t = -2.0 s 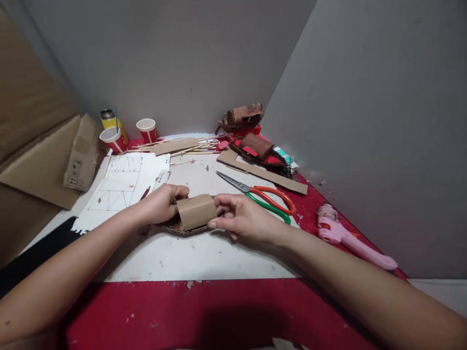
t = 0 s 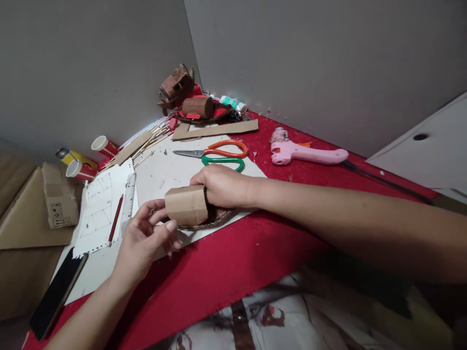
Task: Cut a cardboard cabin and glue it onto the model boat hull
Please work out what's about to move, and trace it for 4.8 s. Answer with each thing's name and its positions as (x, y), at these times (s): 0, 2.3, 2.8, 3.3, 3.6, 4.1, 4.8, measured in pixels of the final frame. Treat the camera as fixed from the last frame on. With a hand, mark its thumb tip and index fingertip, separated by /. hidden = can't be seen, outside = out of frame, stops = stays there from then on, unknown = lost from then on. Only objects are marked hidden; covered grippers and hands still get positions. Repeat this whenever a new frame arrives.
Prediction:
folded cardboard cabin piece: (187, 205) (191, 204) (190, 211) stops
brown cardboard boat hull: (203, 220) (200, 225) (210, 223) (220, 225) (220, 228) (215, 229) (206, 225)
left hand: (176, 222)/(167, 207) (187, 215)/(179, 205) (166, 234)/(165, 219) (180, 224)/(175, 223) (180, 223)/(181, 223) (179, 228)/(183, 227) (191, 236)/(189, 232)

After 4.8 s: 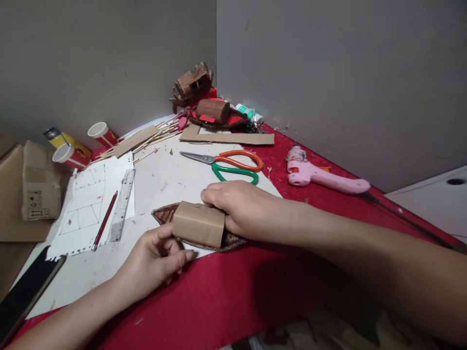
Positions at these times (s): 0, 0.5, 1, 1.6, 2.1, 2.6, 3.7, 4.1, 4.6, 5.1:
folded cardboard cabin piece: (198, 225) (200, 241) (196, 240) (213, 231) (209, 227) hidden (89, 118) (102, 139) (50, 137) (39, 152)
brown cardboard boat hull: (208, 236) (164, 229) (159, 229) (194, 227) (192, 227) (199, 234) stops
scissors with green and orange handles: (225, 163) (225, 163) (225, 163) (225, 163) (225, 163) (225, 163) (216, 164) (216, 166) (221, 166) (219, 180)
left hand: (197, 252)/(191, 245) (173, 259)/(179, 268) (169, 258)/(178, 262) (187, 263)/(198, 258) (190, 259)/(199, 255) (182, 257)/(184, 234) (128, 150)/(128, 146) (136, 161)/(135, 159) (101, 149)/(102, 150) (81, 157)/(90, 177)
right hand: (224, 213)/(216, 217) (214, 219)/(212, 229) (214, 216)/(210, 230) (211, 218)/(204, 223) (201, 218)/(204, 222) unknown

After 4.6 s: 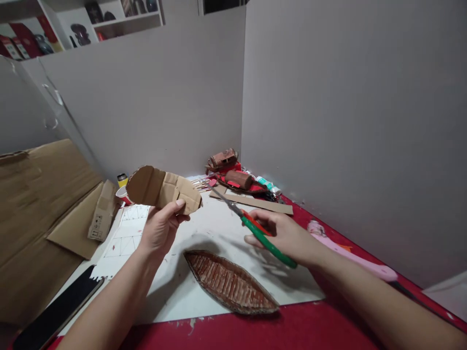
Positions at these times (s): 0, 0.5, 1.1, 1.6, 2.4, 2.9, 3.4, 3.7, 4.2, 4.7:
folded cardboard cabin piece: (163, 190) (159, 197) (169, 199) (168, 204) (170, 206) (171, 208) (162, 205) (165, 207) (169, 207) (161, 205)
scissors with green and orange handles: (250, 224) (249, 235) (251, 244) (250, 248) (246, 248) stops
left hand: (185, 200)/(182, 199) (177, 203)/(175, 213) (183, 208)/(180, 230) (188, 203)/(186, 216) (187, 207)/(187, 222) (191, 207)/(190, 218) (183, 198)/(179, 198) (187, 199)/(185, 200) (187, 203)/(191, 201) (180, 198)/(182, 197)
right hand: (243, 236)/(246, 229) (240, 251)/(240, 247) (239, 268)/(239, 261) (237, 265)/(249, 267) (233, 263)/(245, 264) (233, 258)/(249, 263) (233, 257)/(239, 257) (230, 260)/(240, 262) (231, 261)/(246, 269) (230, 260)/(238, 262)

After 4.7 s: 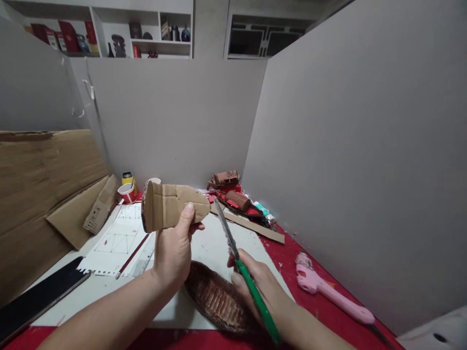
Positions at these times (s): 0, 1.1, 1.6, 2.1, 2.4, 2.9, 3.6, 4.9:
folded cardboard cabin piece: (174, 205) hidden (191, 187) (176, 166) (195, 185) (202, 197) (203, 203) (206, 206)
scissors with green and orange handles: (240, 265) (251, 256) (256, 254) (260, 269) (254, 275) (250, 280) (248, 283) (245, 273)
right hand: (226, 271)/(232, 276) (234, 257)/(241, 267) (246, 260)/(245, 268) (250, 279)/(250, 283) (245, 288)/(244, 291) (242, 296)/(247, 300) (241, 297)/(252, 306) (236, 279)/(256, 302)

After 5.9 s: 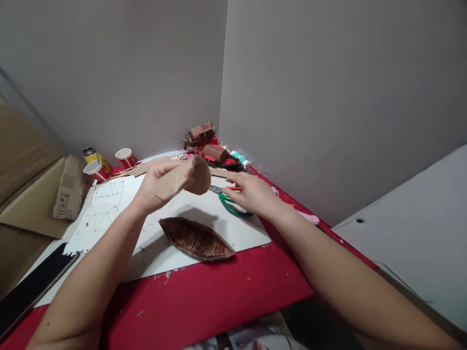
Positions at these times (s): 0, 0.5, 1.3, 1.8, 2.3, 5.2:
folded cardboard cabin piece: (186, 177) (188, 210) (190, 221) (190, 230) (192, 231) (202, 243)
brown cardboard boat hull: (196, 240) (196, 240) (205, 245) (209, 248) (209, 250) (190, 242)
left hand: (199, 189)/(198, 179) (185, 203)/(188, 185) (183, 222)/(188, 205) (183, 235)/(186, 217) (183, 238)/(187, 221) unknown
right hand: (223, 191)/(223, 187) (202, 204)/(202, 209) (206, 221)/(205, 226) (207, 229)/(201, 229) (210, 229)/(203, 230) (206, 234)/(205, 239)

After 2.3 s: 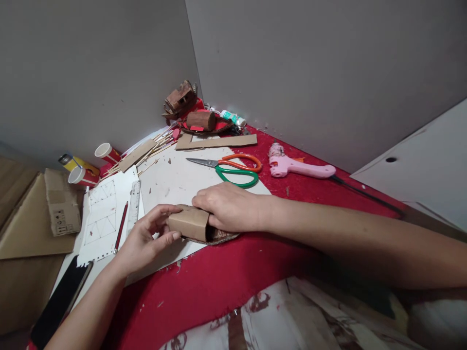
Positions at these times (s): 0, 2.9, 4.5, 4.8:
folded cardboard cabin piece: (189, 223) (204, 230) (189, 221) (189, 222)
brown cardboard boat hull: (213, 234) (196, 229) (196, 235) (195, 235)
right hand: (209, 214)/(202, 216) (206, 220)/(206, 225) (196, 232)/(213, 234) (198, 233)/(211, 234)

